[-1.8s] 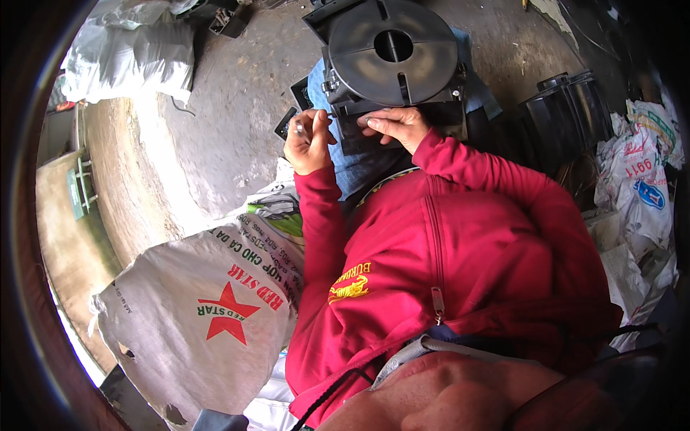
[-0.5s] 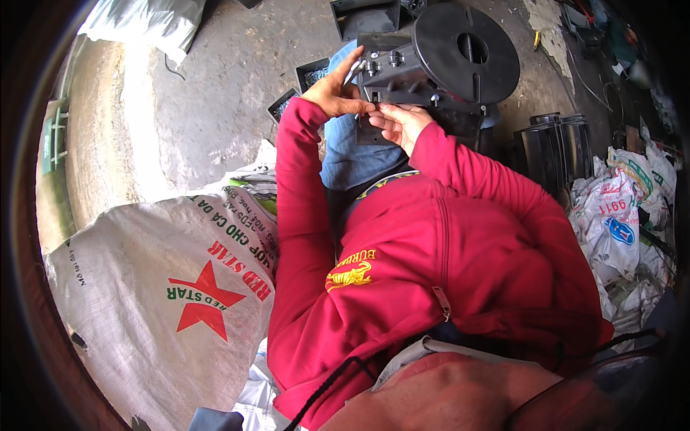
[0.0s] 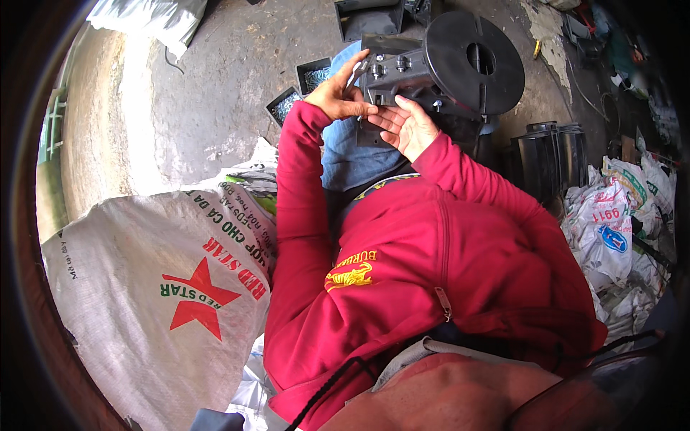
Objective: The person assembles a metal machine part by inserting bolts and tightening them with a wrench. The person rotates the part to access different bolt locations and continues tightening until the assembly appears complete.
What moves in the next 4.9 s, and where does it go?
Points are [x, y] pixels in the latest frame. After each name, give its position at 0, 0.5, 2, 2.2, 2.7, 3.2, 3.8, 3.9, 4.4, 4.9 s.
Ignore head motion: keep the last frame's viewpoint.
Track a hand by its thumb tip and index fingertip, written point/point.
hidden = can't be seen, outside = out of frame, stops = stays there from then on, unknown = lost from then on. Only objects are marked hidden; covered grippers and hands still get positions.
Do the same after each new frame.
silver combination wrench: [354, 78] [354, 76] [322, 112] [318, 108] [324, 108] [369, 112] [373, 113] [372, 112] [336, 104] [359, 152]
small silver nut: hidden hidden hidden [355, 109] [363, 101] hidden hidden hidden [366, 95] [366, 95]
left hand: [372, 113]/[367, 56] [374, 113]/[366, 58] [348, 110]/[346, 104] [346, 106]/[339, 95] [357, 103]/[346, 93] [365, 113]/[375, 95] [364, 108]/[379, 96] [363, 108]/[379, 95] [355, 101]/[354, 84] [356, 150]/[360, 142]

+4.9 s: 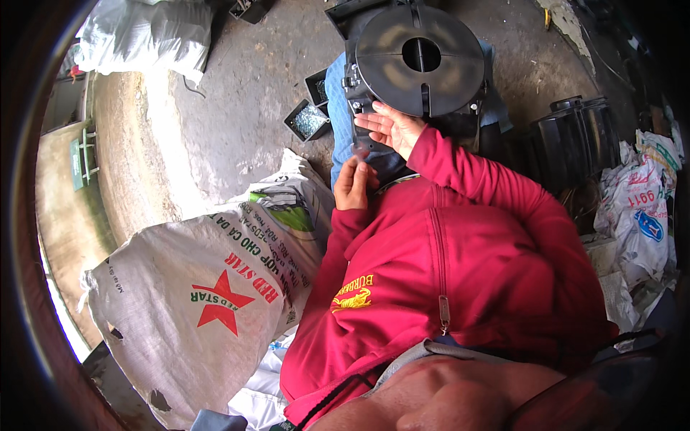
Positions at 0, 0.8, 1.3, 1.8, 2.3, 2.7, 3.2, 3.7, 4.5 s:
silver combination wrench: [358, 162] [344, 110] [332, 118] [345, 112] [354, 114] [357, 119] [352, 116] [349, 121] [352, 125]
left hand: [354, 160]/[358, 152] [357, 108]/[346, 103] [336, 132]/[332, 111] [344, 125]/[340, 109] [361, 111]/[354, 101] [359, 114]/[353, 104] [355, 117]/[352, 103] [355, 112]/[349, 105] [358, 118]/[348, 102]

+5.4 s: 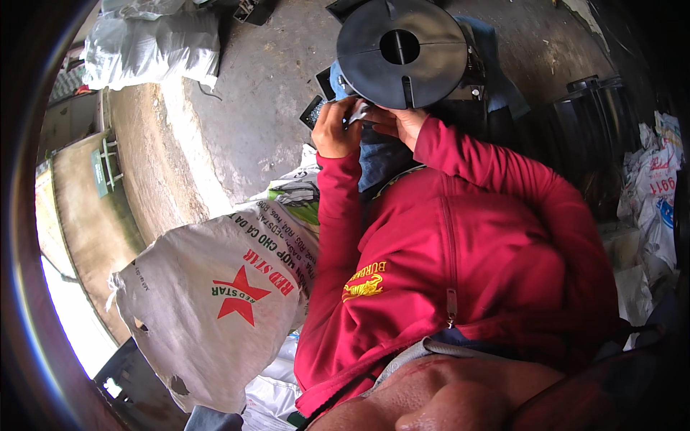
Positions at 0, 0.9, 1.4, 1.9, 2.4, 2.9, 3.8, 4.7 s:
black machine part with round disc: [405, 67] [416, 60] [413, 63] [415, 60] [420, 56] [417, 57] stops
silver combination wrench: [355, 114] [342, 113] [335, 111] [348, 101] [357, 97] [361, 102] stops
left hand: [359, 106]/[352, 99] [347, 135]/[334, 111] [342, 130]/[330, 109] [364, 102]/[352, 106] [367, 98]/[353, 99] [368, 105]/[357, 102] [369, 107]/[359, 98] [362, 112]/[351, 98]

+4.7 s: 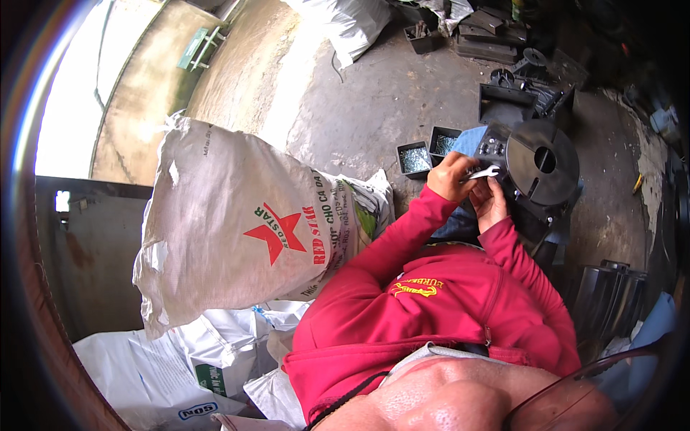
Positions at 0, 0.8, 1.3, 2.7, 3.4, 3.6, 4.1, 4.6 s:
silver combination wrench: [480, 175] [482, 174] [483, 172] [448, 171] [473, 169] [463, 158] [484, 174] [470, 165]
left hand: [472, 179]/[474, 164] [471, 178]/[479, 166] [476, 177]/[477, 166] [459, 177]/[460, 169] [460, 182]/[468, 163] [472, 174]/[466, 162] [477, 177]/[478, 166] [471, 166]/[469, 161]

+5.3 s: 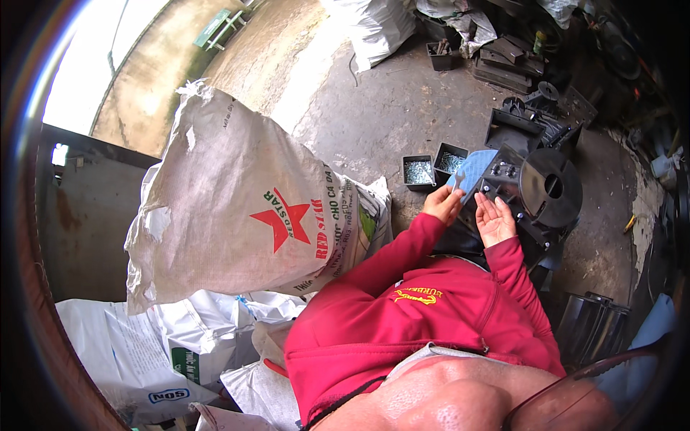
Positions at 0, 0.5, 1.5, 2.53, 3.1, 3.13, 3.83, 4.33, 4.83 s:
silver combination wrench: [456, 185] [460, 207] [482, 220] [453, 204] [469, 216] [459, 207] [479, 220] [457, 204] [485, 220]
left hand: [458, 190]/[461, 195] [457, 211]/[463, 213] [481, 203]/[484, 216] [463, 193]/[461, 208] [477, 197]/[477, 210] [474, 196]/[470, 210] [482, 200]/[484, 215] [472, 191]/[466, 208] [485, 194]/[488, 209]

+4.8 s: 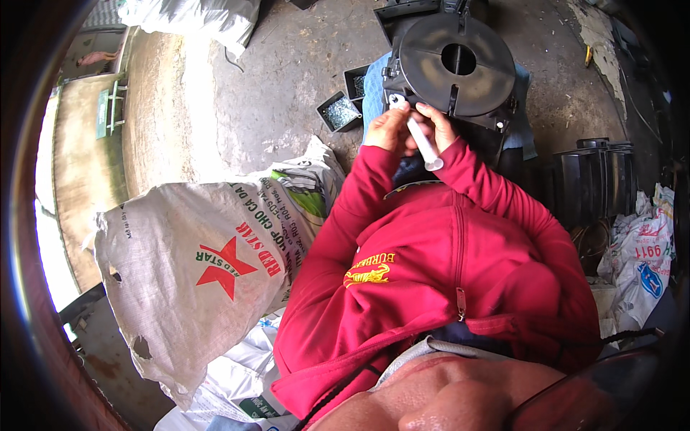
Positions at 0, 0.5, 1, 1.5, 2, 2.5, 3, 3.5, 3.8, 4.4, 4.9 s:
silver combination wrench: [416, 133] [411, 175] [410, 139] [369, 131] [412, 135] [384, 122] [417, 124] [405, 139] [417, 130] [396, 136] [370, 134]
left hand: [400, 106]/[414, 119] [409, 183]/[413, 187] [405, 129]/[421, 138] [372, 116]/[380, 133] [402, 120]/[418, 131] [386, 112]/[394, 133] [404, 106]/[421, 119] [398, 119]/[413, 134] [406, 110]/[423, 124] [393, 113]/[405, 130] [379, 110]/[386, 130]
right hand: [425, 107]/[410, 118] [422, 107]/[404, 107] [426, 107]/[401, 112] [431, 104]/[407, 104] [431, 111]/[405, 118] [433, 105]/[407, 106] [436, 106]/[405, 110] [433, 104]/[405, 107] [438, 101]/[406, 111] [439, 102]/[408, 106] [434, 105]/[408, 103]

